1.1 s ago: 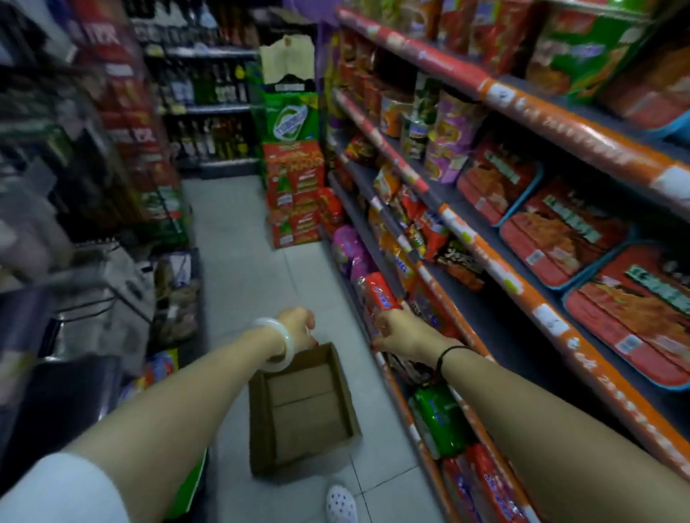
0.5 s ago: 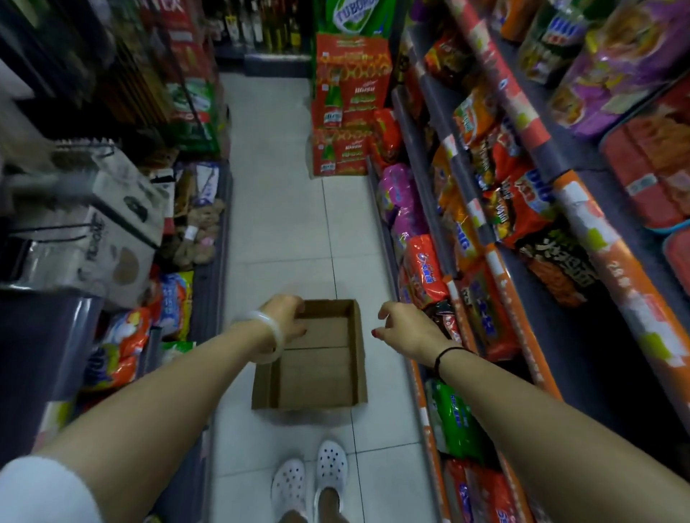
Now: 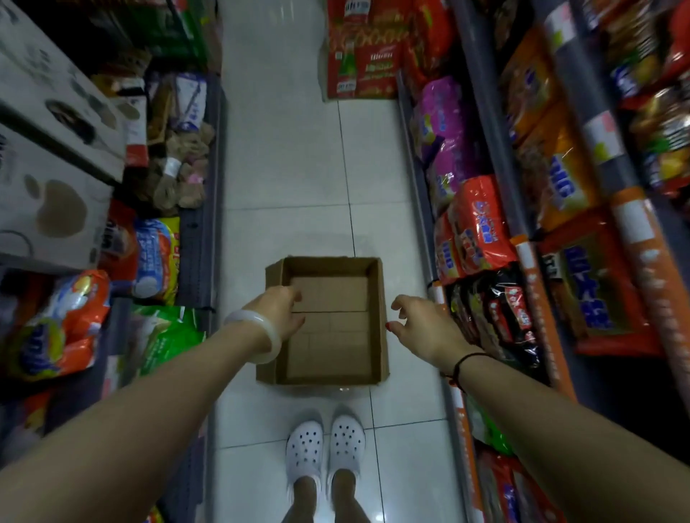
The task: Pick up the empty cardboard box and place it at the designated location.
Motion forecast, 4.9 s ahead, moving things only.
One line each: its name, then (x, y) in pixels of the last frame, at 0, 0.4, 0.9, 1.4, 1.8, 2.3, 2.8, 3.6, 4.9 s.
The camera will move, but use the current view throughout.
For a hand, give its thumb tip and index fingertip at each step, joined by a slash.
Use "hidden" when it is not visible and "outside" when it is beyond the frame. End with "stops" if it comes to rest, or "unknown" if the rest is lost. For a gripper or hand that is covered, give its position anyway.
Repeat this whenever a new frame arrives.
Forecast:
empty brown cardboard box: (327, 320) (327, 320) (327, 320) (329, 324) (330, 325) (334, 329) (340, 321) (355, 200) outside
left hand: (303, 313)/(299, 294) (298, 328)/(297, 312) (298, 329)/(295, 313) (295, 313)/(280, 288) (282, 312)/(278, 299) (276, 312)/(277, 307) (258, 294)/(262, 289) (198, 120)/(208, 130) outside
right hand: (387, 319)/(394, 311) (370, 332)/(374, 326) (365, 329)/(369, 323) (372, 317)/(387, 305) (376, 315)/(373, 318) (386, 315)/(381, 322) (422, 298)/(417, 308) (508, 148)/(496, 160) outside

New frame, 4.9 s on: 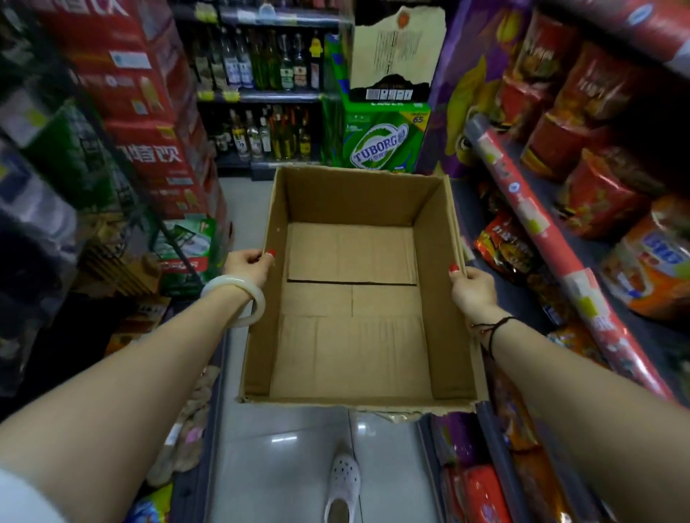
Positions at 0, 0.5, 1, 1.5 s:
empty brown cardboard box: (359, 291) (359, 193) (363, 165) (372, 170)
left hand: (270, 251)/(271, 253) (292, 161)/(289, 167) (308, 139)/(305, 144) (324, 153)/(322, 156)
right hand: (453, 265)/(444, 278) (431, 174)/(425, 185) (421, 151)/(419, 160) (421, 157)/(418, 167)

